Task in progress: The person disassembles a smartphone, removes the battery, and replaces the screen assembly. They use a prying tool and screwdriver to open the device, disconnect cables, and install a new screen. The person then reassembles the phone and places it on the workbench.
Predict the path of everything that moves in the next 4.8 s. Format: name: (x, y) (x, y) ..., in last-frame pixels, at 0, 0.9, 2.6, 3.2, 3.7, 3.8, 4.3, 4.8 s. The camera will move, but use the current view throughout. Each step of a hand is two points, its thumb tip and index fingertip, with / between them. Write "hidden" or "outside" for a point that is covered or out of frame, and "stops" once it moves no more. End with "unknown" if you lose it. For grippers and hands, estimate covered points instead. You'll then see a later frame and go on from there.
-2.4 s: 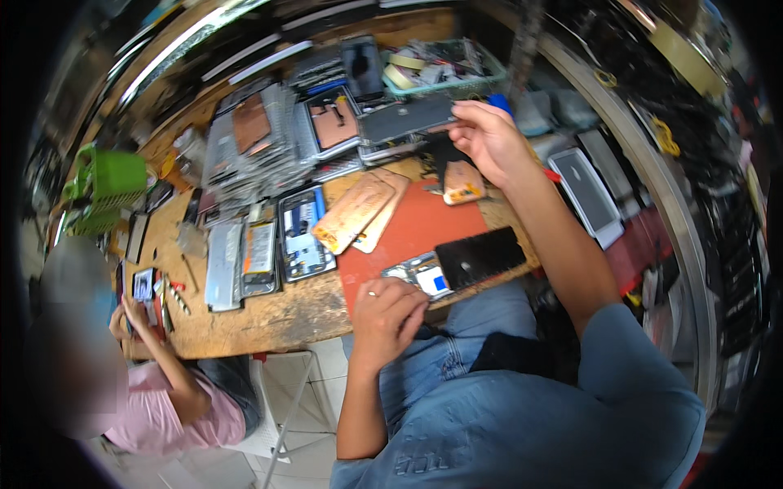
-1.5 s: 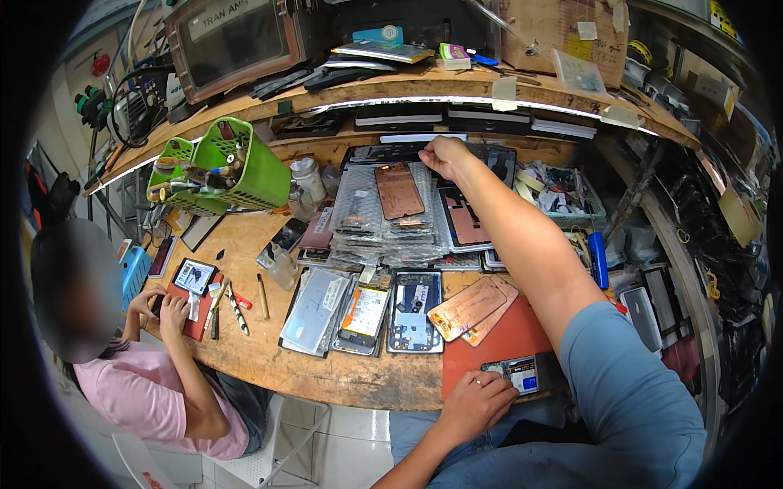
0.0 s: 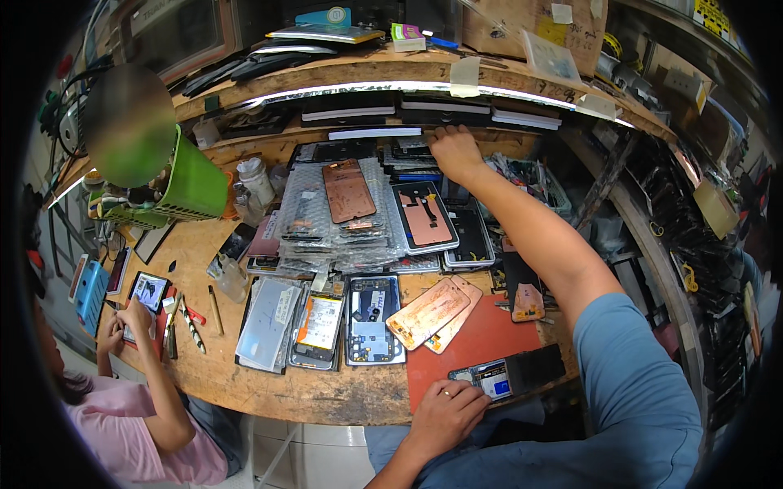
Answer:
bubble-wrapped phone screen: hidden (430, 144) (465, 237) (469, 238) (470, 242) (478, 251) (516, 217) (338, 147)
left hand: (483, 410)/(487, 399) (494, 396)/(493, 392) (462, 265)/(455, 262) (461, 259)/(454, 261) (471, 266)/(469, 260) (483, 276)/(480, 271) (466, 262)/(472, 273) (492, 292)/(478, 285)
right hand: (438, 149)/(436, 144) (463, 135)/(450, 127) (498, 274)/(487, 273) (501, 273)/(497, 281) (501, 279)/(495, 282) (503, 270)/(491, 273) (534, 227)/(530, 234) (362, 136)/(350, 144)

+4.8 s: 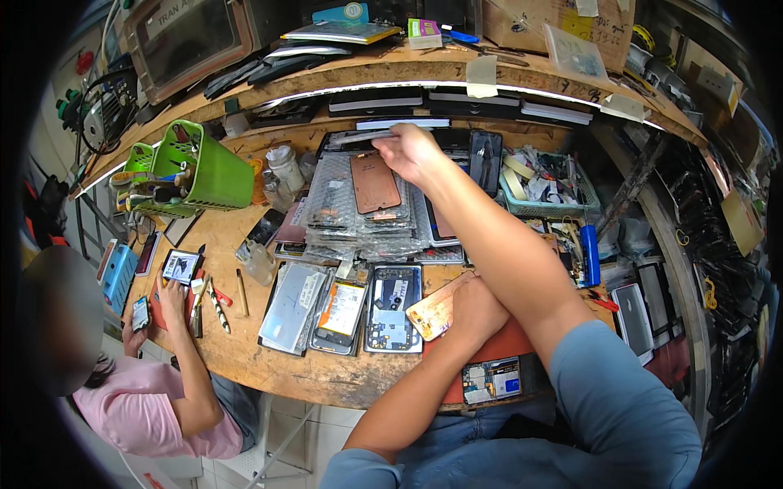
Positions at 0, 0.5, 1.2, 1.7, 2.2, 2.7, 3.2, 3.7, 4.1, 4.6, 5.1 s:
thin blue and white box: (403, 123) (403, 123) (396, 131) (399, 125) (561, 186) (572, 238) (570, 247) stops
dark glossy smartphone: (485, 160) (485, 160) (485, 160) (485, 160) (485, 160) (485, 160) (482, 162) (512, 141) (531, 170) (533, 176) (528, 178)
right hand: (390, 126)/(378, 134) (381, 131)/(373, 128) (412, 146)/(401, 133) (425, 132)/(419, 123) (580, 218)/(584, 201) (585, 244)/(594, 228) (500, 149)/(504, 135) (530, 117)/(529, 112) (540, 147)/(538, 138) (544, 149)/(539, 151) (523, 148)/(524, 154)

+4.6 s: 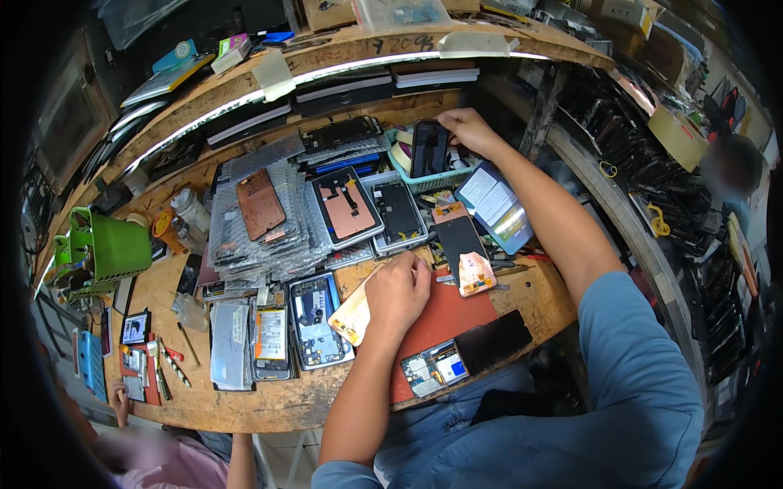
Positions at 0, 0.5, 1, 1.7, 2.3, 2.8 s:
black screen assembly with flex cable: (339, 133) (339, 133) (339, 133) (322, 128) (326, 136) (326, 127)
right hand: (437, 119)/(434, 122) (416, 123)/(420, 129) (407, 106)/(408, 103) (346, 146)/(346, 128) (353, 145)/(351, 137) (358, 131)/(359, 127)

